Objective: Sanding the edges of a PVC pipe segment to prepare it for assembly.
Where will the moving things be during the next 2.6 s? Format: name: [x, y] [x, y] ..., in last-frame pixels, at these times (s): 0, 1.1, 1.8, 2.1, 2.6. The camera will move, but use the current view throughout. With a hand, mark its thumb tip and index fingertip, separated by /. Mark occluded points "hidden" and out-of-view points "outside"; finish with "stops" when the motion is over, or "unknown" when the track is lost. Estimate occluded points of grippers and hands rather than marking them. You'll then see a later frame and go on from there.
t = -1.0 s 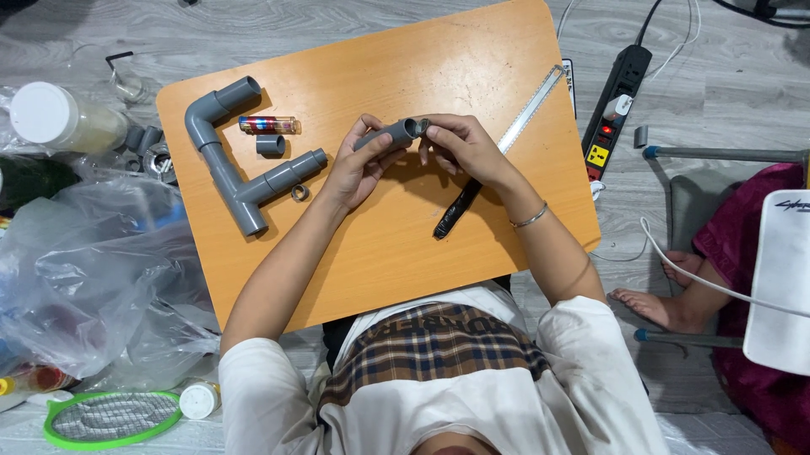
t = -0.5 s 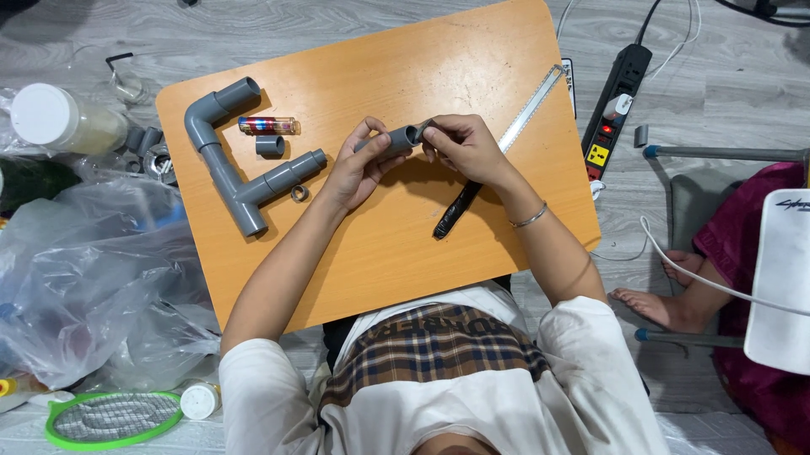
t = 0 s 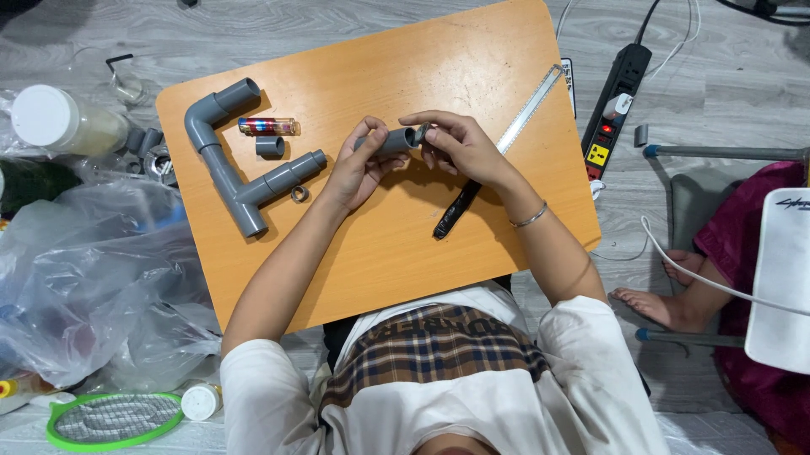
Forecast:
short gray PVC pipe segment: [386, 143] [391, 159] [389, 154] stops
small thin gray ring: [421, 134] [425, 160] [423, 159] [417, 157] [418, 148]
left hand: [382, 130]/[383, 131] [384, 148]/[394, 120] [385, 142]/[396, 117] stops
right hand: [427, 132]/[404, 120] [450, 175]/[387, 138] [434, 161]/[383, 136] [423, 156]/[381, 135] [421, 135]/[384, 131]

